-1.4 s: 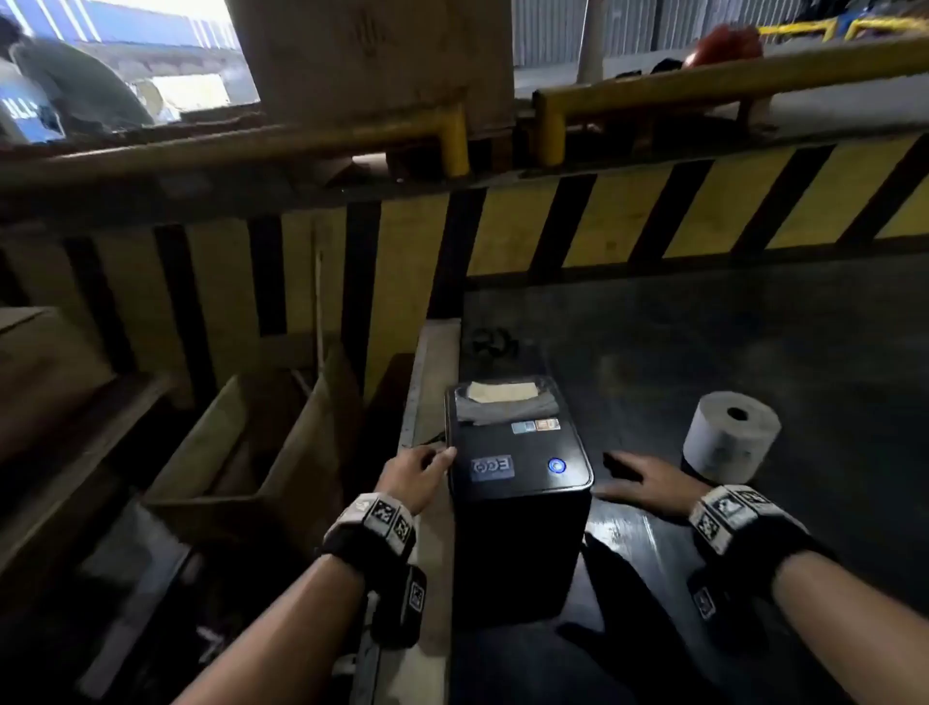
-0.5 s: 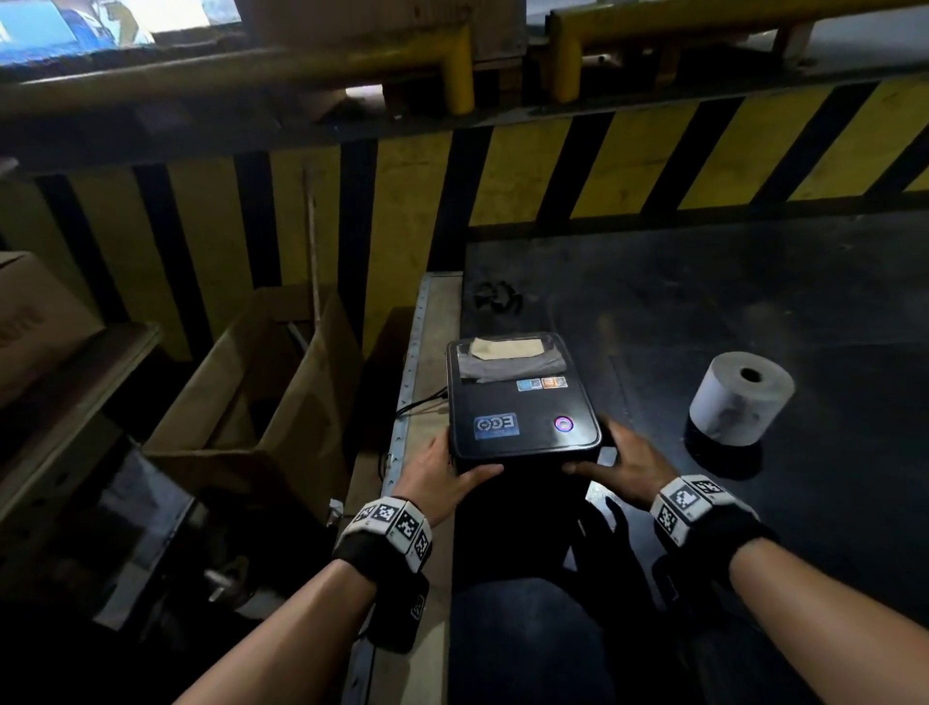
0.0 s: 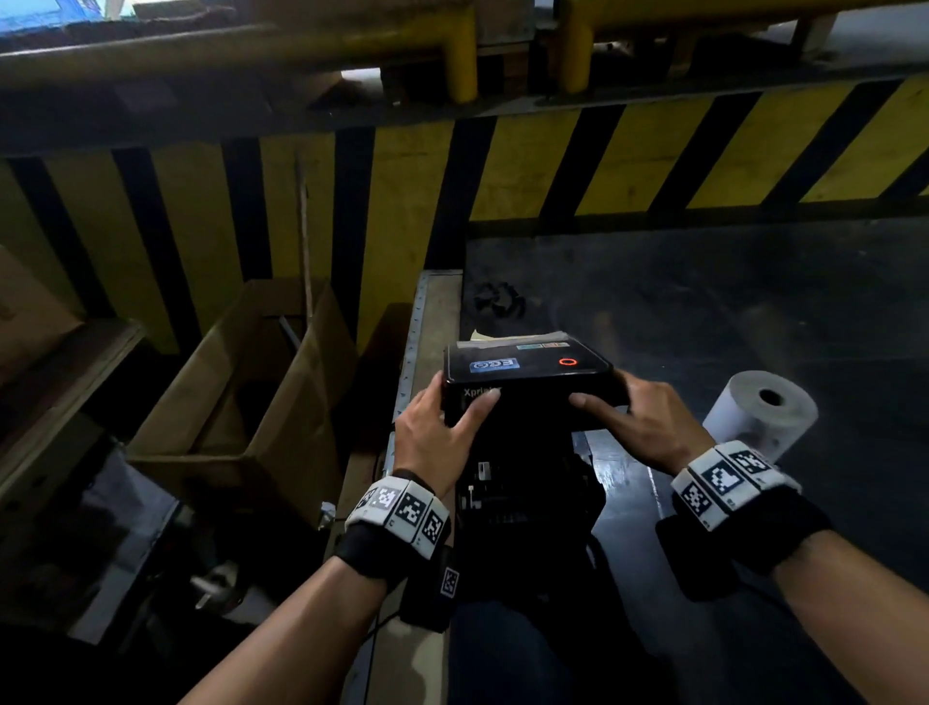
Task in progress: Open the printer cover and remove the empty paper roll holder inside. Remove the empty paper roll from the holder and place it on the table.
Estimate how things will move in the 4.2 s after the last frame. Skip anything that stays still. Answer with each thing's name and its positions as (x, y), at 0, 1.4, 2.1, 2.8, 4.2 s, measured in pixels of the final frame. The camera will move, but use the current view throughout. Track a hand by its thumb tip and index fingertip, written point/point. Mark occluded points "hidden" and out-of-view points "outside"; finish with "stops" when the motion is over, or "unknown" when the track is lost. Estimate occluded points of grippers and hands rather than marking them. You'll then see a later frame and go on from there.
black printer cover: (528, 372) (507, 301) stops
empty brown cardboard core: hidden (513, 408) (571, 391) (788, 524) (750, 508)
black roll holder spindle: hidden (557, 388) (662, 401) outside outside
black detachable holder flange: hidden (476, 408) (519, 389) (728, 518) hidden
left hand: (495, 391)/(473, 372) (493, 408)/(472, 393) (519, 414)/(516, 371) (740, 532)/(752, 514) (736, 550)/(686, 482)
right hand: (574, 394)/(578, 373) (551, 425)/(551, 394) (646, 395)/(626, 365) (856, 530)/(846, 524) (808, 493)/(807, 496)

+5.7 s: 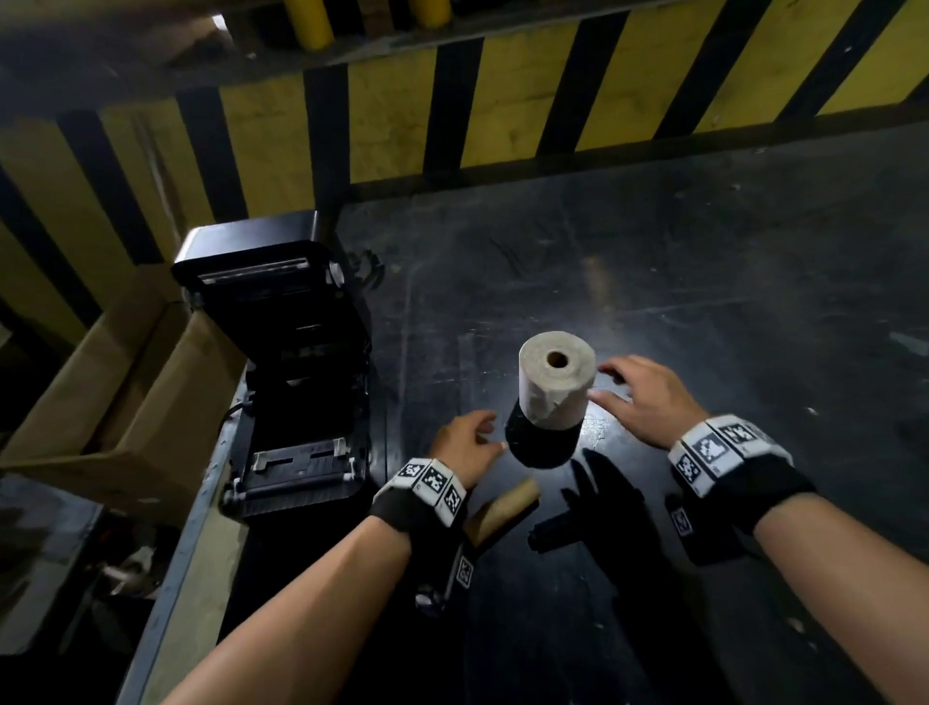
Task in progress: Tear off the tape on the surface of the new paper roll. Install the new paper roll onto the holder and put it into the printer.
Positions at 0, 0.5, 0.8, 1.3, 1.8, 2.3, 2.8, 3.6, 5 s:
white paper roll: (556, 379) (547, 380) (555, 387) (547, 372) (534, 391) (528, 412) (529, 408) (533, 416) (490, 436)
black roll holder spindle: (569, 526) (569, 526) (569, 526) (569, 526) (569, 526) (569, 526) (569, 526) (651, 524) outside
small white piece of tape: hidden hidden hidden hidden (567, 375) (613, 376) (645, 449) stops
left hand: (505, 445)/(494, 414) (523, 417)/(527, 373) (527, 393)/(527, 377) (541, 351)/(524, 345) (531, 363)/(509, 355) (527, 384)/(499, 374) (533, 403)/(501, 372) (541, 409)/(506, 379) (463, 453)/(458, 379)
right hand: (589, 394)/(597, 372) (525, 385)/(529, 344) (542, 365)/(550, 344) (589, 330)/(583, 335) (556, 369)/(562, 371) (616, 373)/(620, 378) (648, 445)/(656, 441) (627, 501)/(629, 491) (570, 435)/(562, 415)

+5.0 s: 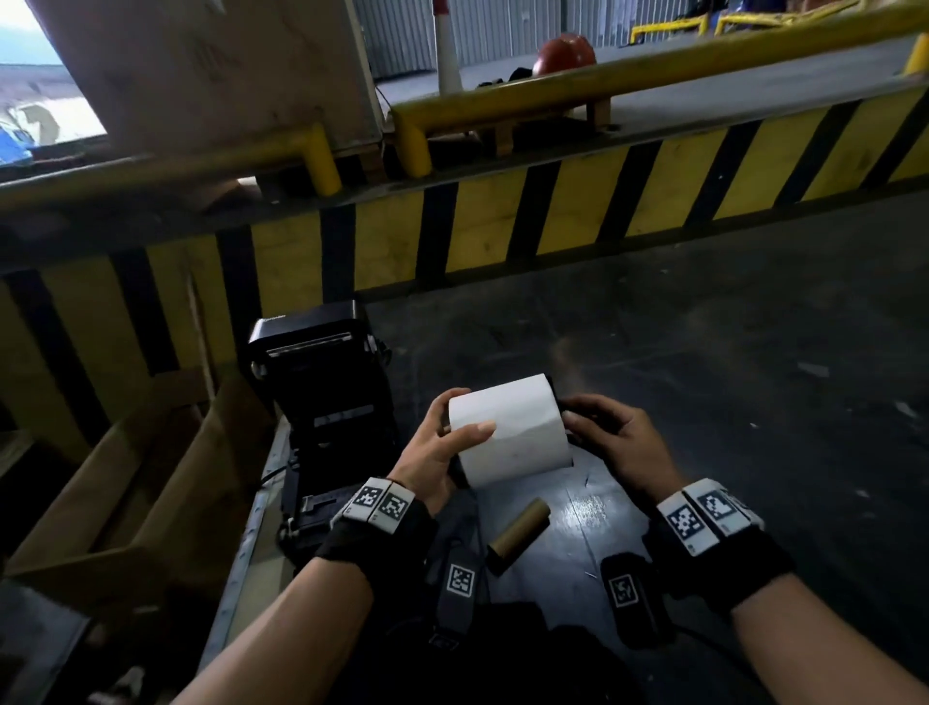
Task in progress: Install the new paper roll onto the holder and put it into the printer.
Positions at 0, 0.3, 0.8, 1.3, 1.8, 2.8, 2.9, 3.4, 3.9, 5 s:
white paper roll: (508, 430) (473, 444) (454, 510) (510, 503) (531, 473) (443, 438) (430, 438) (368, 444) (314, 424) (330, 430)
black roll holder spindle: (560, 420) (506, 445) (452, 507) (532, 473) (561, 422) (445, 445) (424, 450) (343, 437) (291, 418) (332, 412)
black detachable holder flange: (462, 516) (462, 516) (462, 516) (462, 516) (456, 548) (393, 439) (380, 440) (322, 442) (267, 413) (293, 430)
left hand: (494, 430)/(481, 394) (449, 446)/(447, 407) (435, 515)/(439, 463) (442, 501)/(443, 503) (464, 549)/(453, 543) (382, 435)/(392, 416) (361, 449)/(380, 415) (320, 455)/(350, 430) (288, 413)/(308, 422) (309, 443)/(305, 411)
right hand: (564, 420)/(557, 406) (523, 409)/(506, 402) (476, 477)/(489, 445) (537, 478)/(536, 456) (550, 446)/(550, 427) (468, 411)/(461, 417) (450, 413)/(448, 417) (386, 421)/(391, 403) (351, 382)/(333, 376) (366, 423)/(368, 417)

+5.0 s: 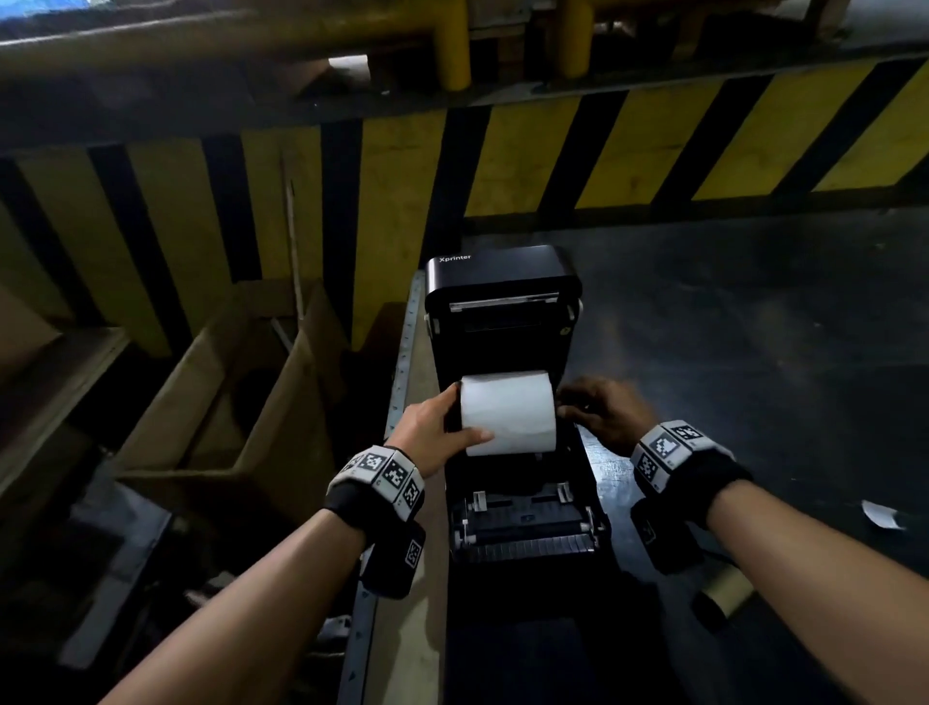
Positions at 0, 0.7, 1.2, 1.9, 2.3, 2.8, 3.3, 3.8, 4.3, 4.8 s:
white paper roll: (508, 413) (513, 428) stops
left hand: (491, 430)/(475, 382) (501, 450)/(470, 409) (490, 431)/(468, 432) (491, 427)/(468, 446) (495, 465)/(480, 474) (487, 474)/(474, 493) (489, 479)/(475, 486) (491, 478)/(476, 485) (490, 480)/(476, 485) (483, 478)/(465, 453)
right hand: (555, 412)/(552, 401) (565, 418)/(562, 405) (545, 436)/(562, 451) (544, 432)/(562, 446) (556, 474)/(564, 472) (551, 469)/(555, 470) (552, 472)/(556, 476) (552, 477)/(557, 480) (556, 478)/(561, 482) (564, 462)/(568, 453)

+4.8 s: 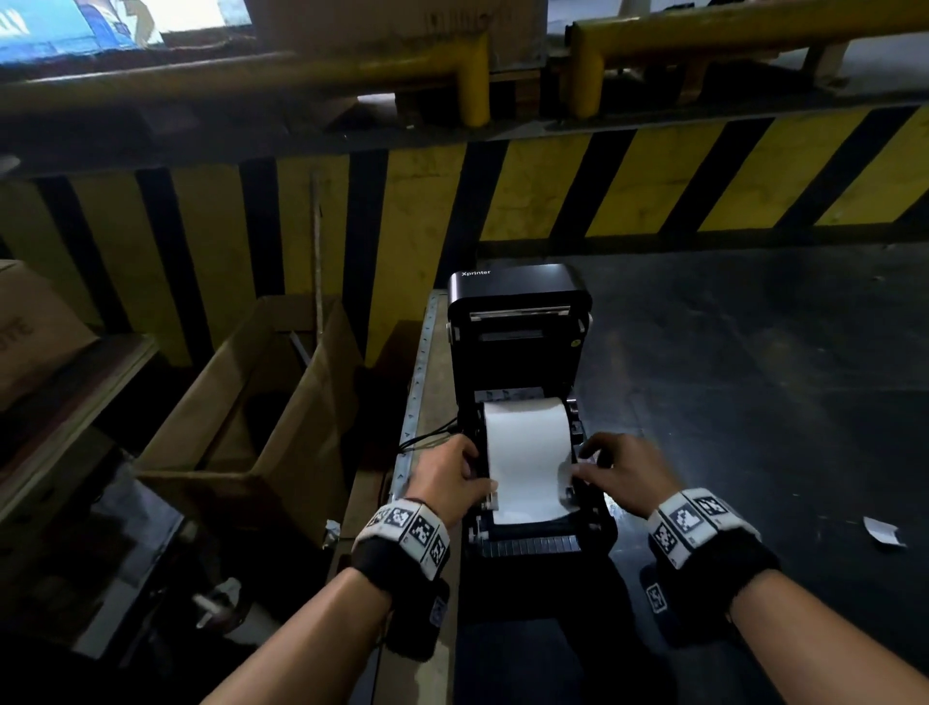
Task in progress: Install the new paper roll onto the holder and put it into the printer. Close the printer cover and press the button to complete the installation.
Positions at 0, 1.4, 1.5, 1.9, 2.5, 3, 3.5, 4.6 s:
black printer cover: (518, 323) (518, 323) (518, 323) (518, 323) (518, 323) (519, 319) (521, 325) (538, 452)
left hand: (495, 478)/(478, 455) (513, 551)/(512, 546) (511, 560)/(511, 555) (507, 592)/(512, 586) (514, 602)/(519, 578) (468, 261)/(438, 257) (475, 308)/(464, 298) (519, 517)/(478, 432)
right hand: (573, 464)/(577, 458) (584, 557)/(586, 560) (586, 565)/(585, 567) (588, 601)/(588, 597) (588, 603)/(586, 590) (574, 257)/(584, 263) (574, 301)/(586, 288) (579, 513)/(590, 449)

